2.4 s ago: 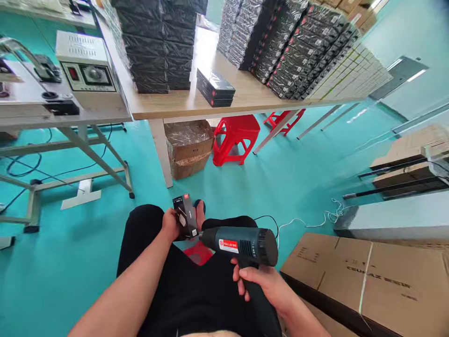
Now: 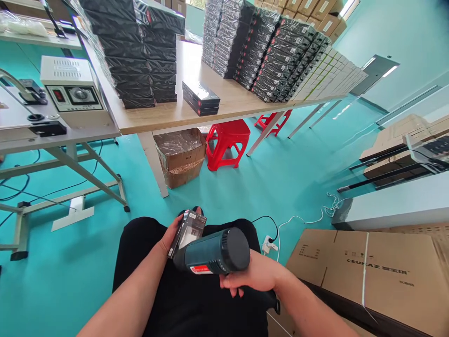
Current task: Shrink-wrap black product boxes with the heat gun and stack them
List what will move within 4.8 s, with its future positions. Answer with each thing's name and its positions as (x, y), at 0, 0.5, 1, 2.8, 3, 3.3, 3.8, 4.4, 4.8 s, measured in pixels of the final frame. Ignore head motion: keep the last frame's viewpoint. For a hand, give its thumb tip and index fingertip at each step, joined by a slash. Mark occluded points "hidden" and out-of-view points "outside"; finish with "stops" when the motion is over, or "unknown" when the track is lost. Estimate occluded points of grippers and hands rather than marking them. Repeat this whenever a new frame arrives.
dark heat gun with red label: (216, 255) (224, 238) (244, 212) (240, 236) (242, 231) (235, 230) (241, 233) (241, 230) (250, 235)
black product box in film: (188, 234) (190, 233) (191, 234) (190, 223) (186, 223) (184, 222) (184, 219) (185, 222) (180, 220)
left hand: (186, 214)/(196, 214) (188, 215)/(198, 215) (187, 214)/(200, 220) (184, 211)/(194, 214) (178, 211)/(188, 214) (175, 212)/(187, 215) (172, 213)/(183, 214) (176, 214)/(183, 215) (177, 221)/(179, 212)
right hand: (225, 273)/(221, 275) (227, 261)/(222, 259) (236, 227)/(233, 225) (244, 256)/(235, 251) (241, 250)/(234, 246) (228, 251)/(222, 247) (238, 247)/(232, 244) (240, 244)/(233, 240) (251, 252)/(243, 248)

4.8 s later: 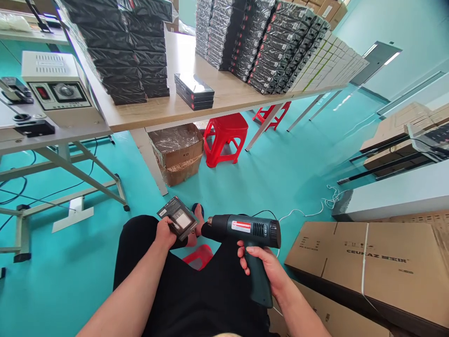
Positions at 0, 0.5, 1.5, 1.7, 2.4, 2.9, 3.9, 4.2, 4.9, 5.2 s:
dark heat gun with red label: (248, 230) (243, 236) (247, 226) (245, 223) (248, 227) (248, 223) (247, 246) (252, 237) (254, 226) (250, 223)
black product box in film: (178, 218) (179, 220) (188, 234) (188, 234) (196, 221) (197, 222) (178, 220) (189, 227) (198, 222) (198, 222)
left hand: (175, 219)/(176, 210) (172, 219)/(175, 211) (186, 225)/(188, 224) (186, 226)/(187, 225) (187, 227)/(190, 216) (188, 227)/(189, 218) (169, 208)/(186, 211) (189, 222)/(192, 219) (193, 227)/(196, 219) (193, 228)/(197, 219)
right hand: (248, 247)/(240, 243) (242, 257)/(234, 252) (247, 243)/(238, 238) (245, 239)/(236, 236) (248, 244)/(241, 242) (247, 240)/(240, 237) (250, 271)/(240, 266) (255, 256)/(246, 253) (257, 242)/(248, 239) (252, 238)/(244, 236)

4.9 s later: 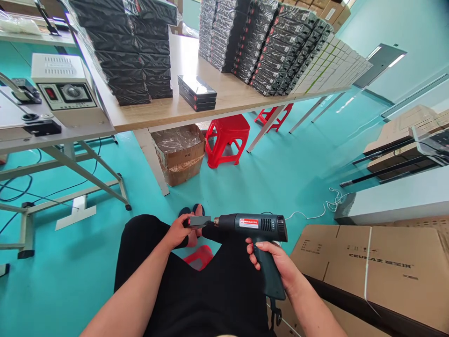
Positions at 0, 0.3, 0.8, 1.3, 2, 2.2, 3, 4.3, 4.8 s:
dark heat gun with red label: (255, 227) (251, 224) (235, 225) (227, 227) (236, 224) (245, 228) (237, 225) (227, 238) (238, 250)
black product box in film: (199, 222) (199, 222) (193, 224) (190, 225) (196, 222) (195, 223) (196, 223) (184, 231) (183, 227)
left hand: (194, 227)/(197, 219) (193, 229)/(198, 219) (192, 231)/(198, 223) (192, 230)/(198, 222) (192, 228)/(196, 220) (189, 228)/(194, 219) (189, 229)/(194, 220) (178, 221)/(182, 219) (175, 219)/(179, 216)
right hand: (258, 243)/(249, 240) (253, 239)/(244, 237) (232, 246)/(226, 242) (230, 247)/(226, 244) (233, 242)/(228, 239) (244, 242)/(239, 241) (232, 241)/(227, 239) (231, 264)/(224, 259) (241, 273)/(232, 267)

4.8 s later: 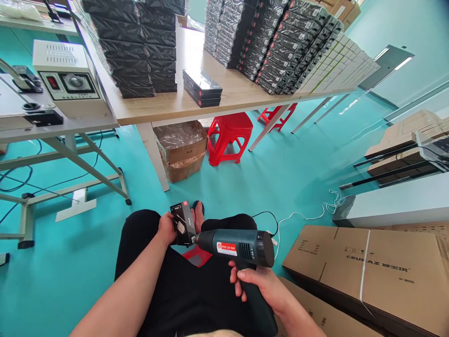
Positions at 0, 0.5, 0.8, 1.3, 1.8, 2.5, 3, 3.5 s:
dark heat gun with red label: (239, 248) (234, 250) (243, 249) (234, 205) (234, 200) (220, 229) (244, 218) (245, 221)
black product box in film: (183, 224) (183, 222) (184, 222) (183, 224) (186, 224) (176, 216) (182, 213) (174, 222)
left hand: (175, 215)/(179, 212) (174, 214)/(176, 212) (176, 211)/(181, 211) (181, 207)/(193, 213) (181, 208)/(191, 213) (170, 208)/(179, 210) (173, 212)/(177, 207) (179, 208)/(194, 210)
right hand: (240, 271)/(231, 265) (232, 274)/(224, 268) (246, 276)/(235, 270) (231, 224)/(225, 222) (230, 217)/(225, 215) (221, 248)/(214, 243) (241, 237)/(232, 232) (247, 238)/(238, 235)

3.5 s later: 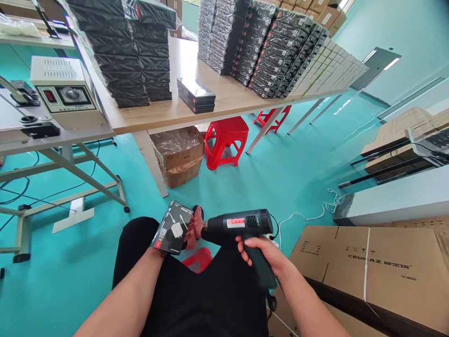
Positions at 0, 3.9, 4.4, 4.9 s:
black product box in film: (173, 228) (195, 79) stops
black product box in film: hidden outside (174, 143) (186, 209)
left hand: (178, 214)/(193, 215) (136, 0)/outside unknown

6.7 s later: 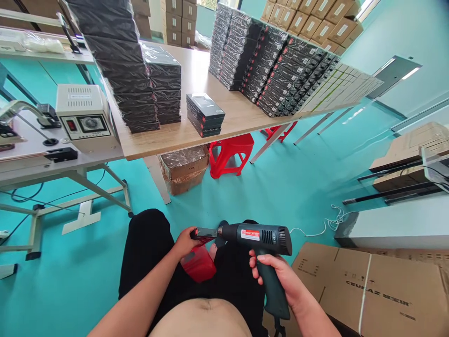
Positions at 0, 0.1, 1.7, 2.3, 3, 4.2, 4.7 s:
dark heat gun with red label: (260, 238) (262, 238) (251, 256) (236, 230) (229, 227) (259, 230) (244, 222)
black product box in film: (204, 233) (204, 232) hidden (196, 240) (189, 229) (193, 232) (193, 236)
right hand: (259, 256)/(251, 253) (262, 256)/(255, 253) (258, 283)/(245, 278) (234, 250)/(229, 247) (230, 243)/(223, 240) (256, 245)/(248, 240) (245, 242)/(236, 238)

